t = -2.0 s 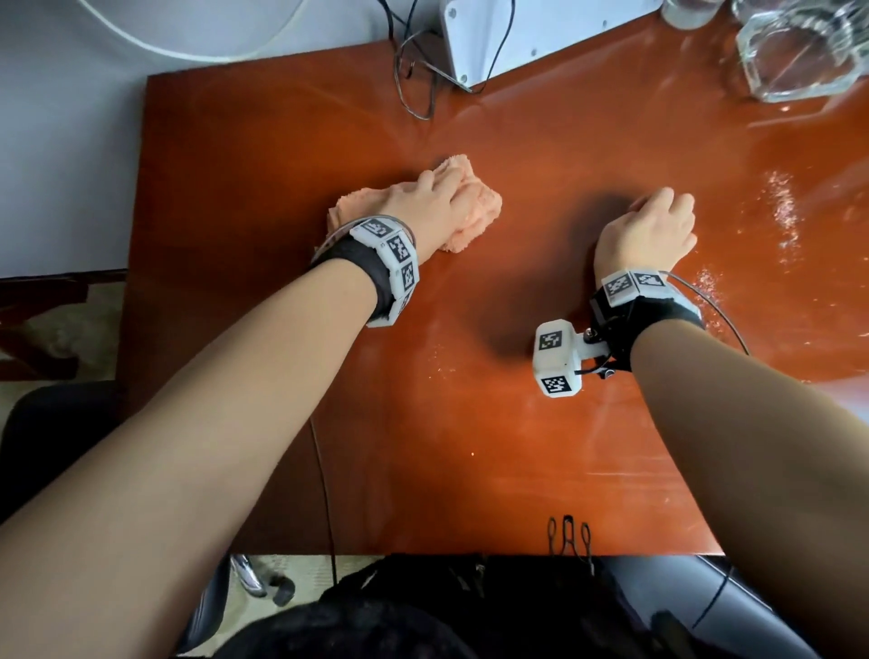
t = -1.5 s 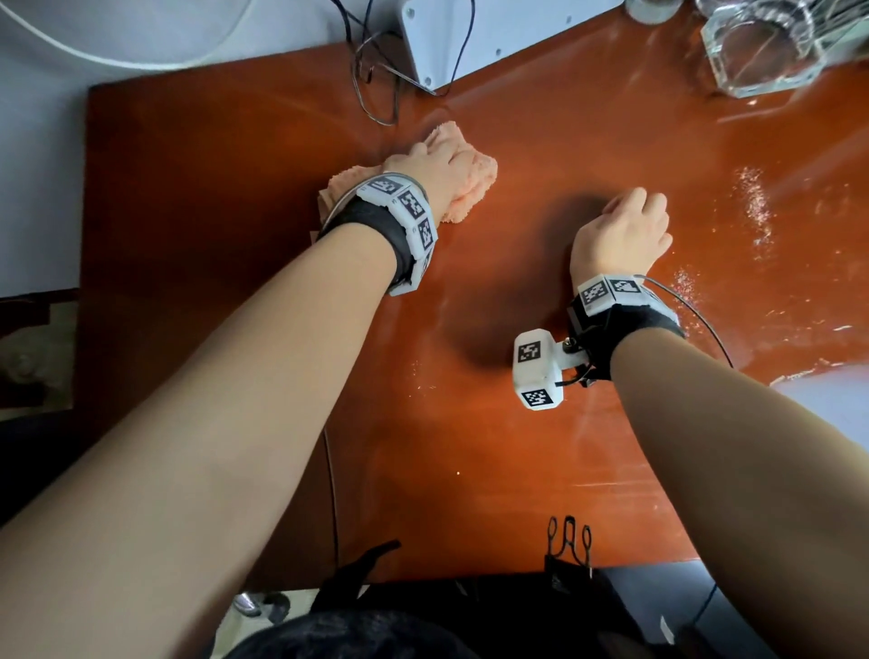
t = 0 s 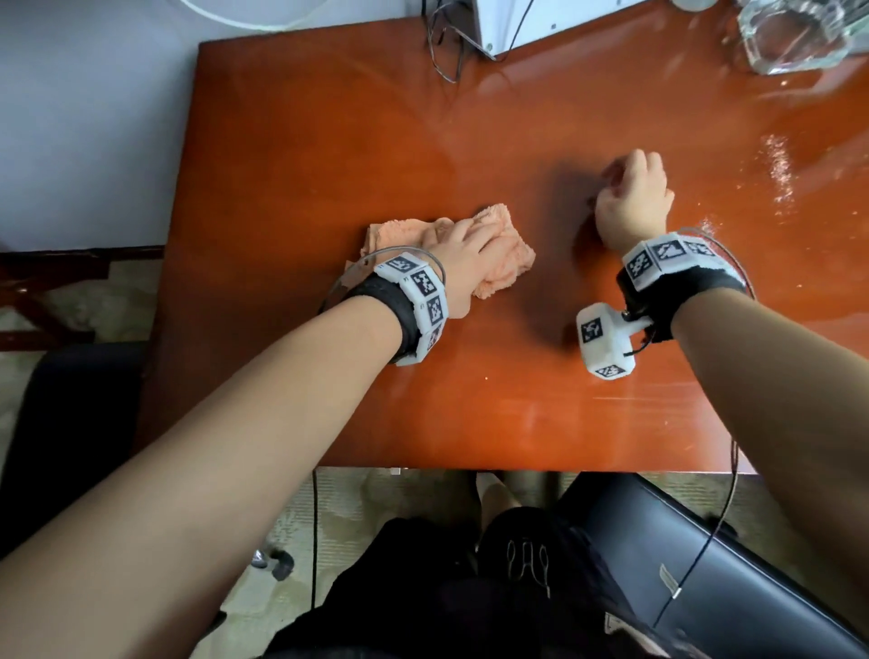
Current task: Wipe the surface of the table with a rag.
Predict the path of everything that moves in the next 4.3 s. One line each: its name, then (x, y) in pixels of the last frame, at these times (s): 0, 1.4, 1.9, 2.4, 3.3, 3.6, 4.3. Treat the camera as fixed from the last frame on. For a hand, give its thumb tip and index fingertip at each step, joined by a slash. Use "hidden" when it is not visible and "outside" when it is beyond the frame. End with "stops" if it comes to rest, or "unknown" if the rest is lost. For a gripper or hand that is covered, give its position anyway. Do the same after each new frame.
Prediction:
peach-colored rag: (448, 251) (371, 228) (394, 251) (415, 282) (438, 328) (448, 344) (460, 381)
left hand: (457, 289)/(507, 233) (354, 275)/(349, 226) (371, 291)/(378, 252) (385, 333)/(397, 285) (412, 389)/(418, 328) (416, 406)/(422, 344) (413, 441)/(433, 381)
right hand: (619, 192)/(613, 172) (422, 252)/(379, 223) (448, 245)/(395, 241) (496, 278)/(422, 280) (527, 333)/(450, 328) (541, 349)/(459, 343) (559, 384)/(474, 376)

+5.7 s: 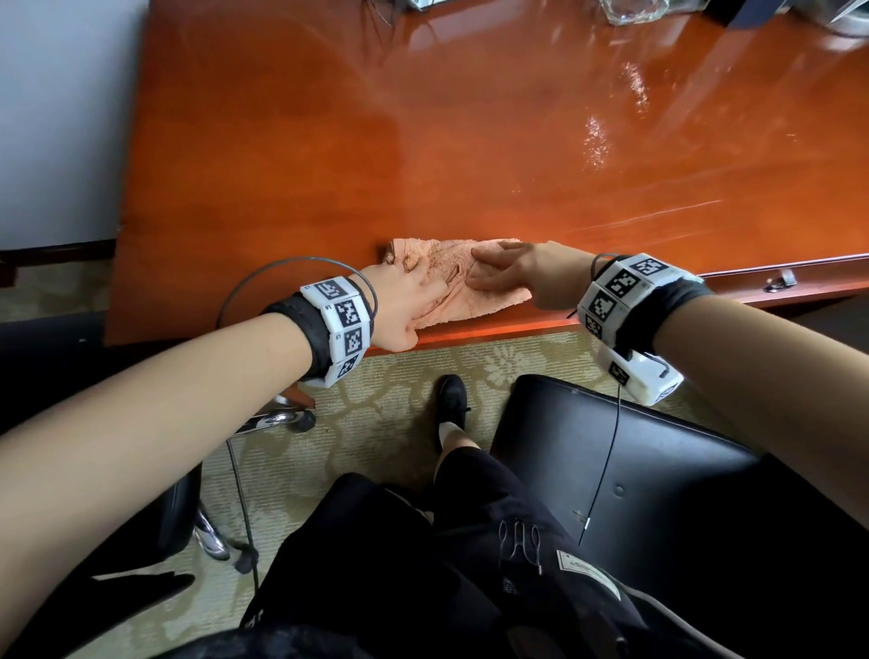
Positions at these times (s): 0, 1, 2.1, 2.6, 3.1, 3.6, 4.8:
peach-colored rag: (454, 281) (465, 285) (538, 257) (577, 237) (585, 230) (586, 238) (621, 232)
left hand: (412, 326)/(436, 281) (448, 312)/(450, 252) (548, 288)/(559, 252) (575, 312)/(560, 265) (606, 283)/(577, 278) (531, 213)/(564, 205) (602, 204)/(645, 193)
right hand: (531, 276)/(464, 276) (476, 285)/(465, 249) (564, 259)/(530, 233) (602, 227)/(562, 211) (619, 220)/(581, 212) (649, 218)/(661, 209) (630, 260)/(663, 207)

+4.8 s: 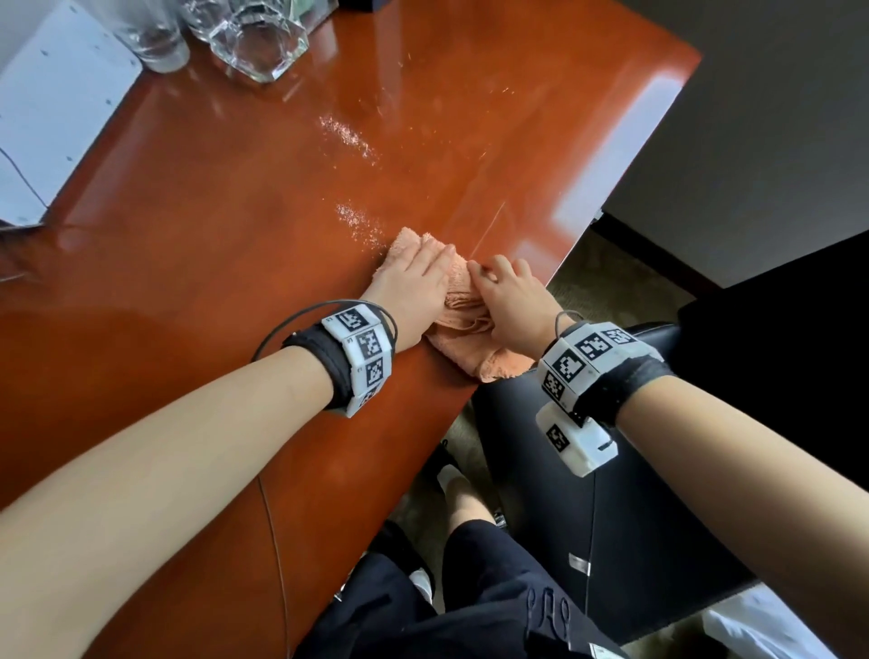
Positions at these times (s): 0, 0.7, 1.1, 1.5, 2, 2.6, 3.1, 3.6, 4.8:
peach-colored rag: (459, 307) (479, 262) (474, 250) (478, 243) (481, 201) (465, 202) (429, 260) (422, 258) (403, 224)
left hand: (423, 301)/(448, 257) (453, 252)/(453, 215) (434, 275)/(459, 220) (436, 242)/(467, 210) (448, 227)/(458, 186) (454, 234)/(445, 192) (409, 296)/(411, 246) (353, 351)/(366, 301) (347, 245)/(373, 202)
right hand: (485, 324)/(472, 256) (508, 249)/(470, 207) (462, 296)/(491, 250) (505, 277)/(493, 234) (502, 198)/(466, 162) (505, 201)/(457, 190) (451, 233)/(411, 221) (444, 231)/(407, 218) (430, 200)/(403, 191)

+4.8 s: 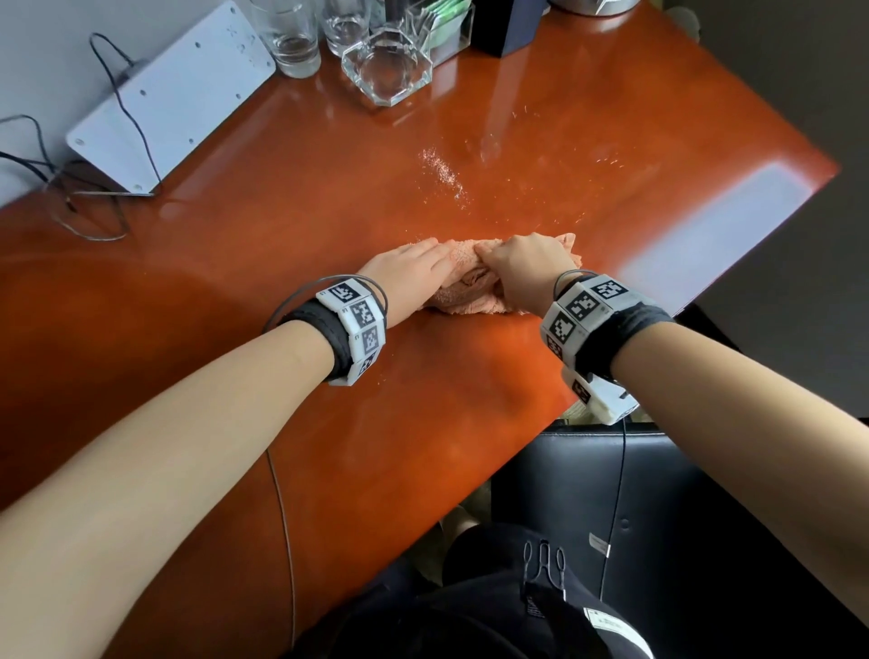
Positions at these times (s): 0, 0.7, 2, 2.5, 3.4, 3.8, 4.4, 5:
peach-colored rag: (477, 276) (436, 292) (361, 361) (383, 307) (408, 248) (406, 241) (403, 237) (413, 220)
left hand: (417, 284)/(453, 248) (362, 287)/(408, 260) (289, 348)/(349, 344) (325, 291)/(387, 285) (357, 222)/(399, 230) (367, 216)/(391, 220) (385, 243)/(360, 194) (395, 250)/(378, 179)
right hand: (510, 261)/(485, 243) (449, 304)/(444, 267) (382, 399)/(362, 341) (388, 343)/(392, 290) (411, 280)/(416, 231) (410, 274)/(416, 226) (409, 268)/(409, 221) (415, 263)/(417, 211)

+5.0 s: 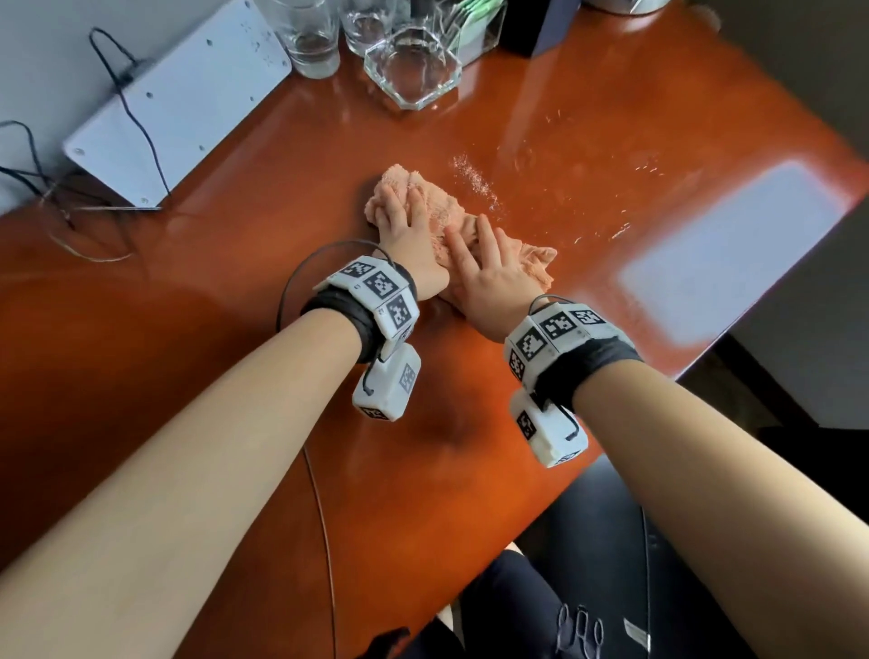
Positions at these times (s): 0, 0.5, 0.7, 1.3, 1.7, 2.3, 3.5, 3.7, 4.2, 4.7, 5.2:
peach-colored rag: (448, 234) (445, 226) (443, 223) (457, 208) (462, 198) (479, 180) (525, 174) (534, 174) (553, 174) (580, 168) (584, 161)
left hand: (430, 266)/(410, 190) (419, 249)/(415, 177) (403, 249)/(416, 174) (416, 224)/(434, 153) (424, 214)/(442, 145) (441, 185)/(463, 122) (492, 183)/(512, 114) (499, 183)/(520, 115) (516, 182)/(540, 115) (546, 177)/(569, 109) (553, 167)/(578, 102)
right hand: (451, 281)/(452, 224) (452, 274)/(455, 217) (451, 271)/(456, 214) (456, 249)/(464, 198) (464, 237)/(471, 188) (476, 212)/(486, 167) (524, 206)/(535, 160) (535, 207)/(544, 160) (564, 209)/(557, 179) (576, 214)/(566, 204) (563, 221)/(571, 195)

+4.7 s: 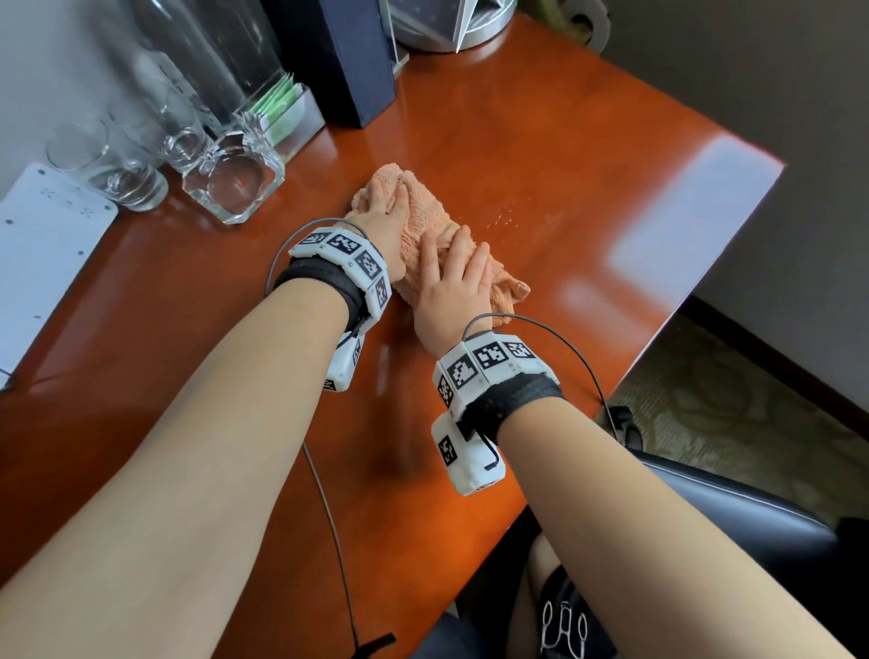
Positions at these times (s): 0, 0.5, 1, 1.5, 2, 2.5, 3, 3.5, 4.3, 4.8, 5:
peach-colored rag: (425, 240) (432, 229) (456, 202) (479, 177) (507, 159) (550, 130) (558, 124) (588, 97) (612, 72) (619, 65) (622, 66)
left hand: (389, 260)/(398, 182) (397, 245)/(410, 169) (415, 216)/(436, 141) (449, 193)/(460, 118) (480, 172)/(491, 97) (523, 144)/(538, 71) (534, 137)/(546, 62) (563, 118)/(567, 40) (591, 92)/(598, 17) (562, 84)/(606, 34) (578, 75)/(597, 46)
right hand: (426, 294)/(428, 275) (424, 298)/(433, 263) (454, 241)/(464, 199) (472, 215)/(487, 170) (490, 210)/(509, 184) (527, 162)/(555, 122) (540, 160)/(563, 117) (571, 130)/(595, 86) (593, 104)/(619, 64) (636, 117)/(629, 57) (663, 110)/(640, 54)

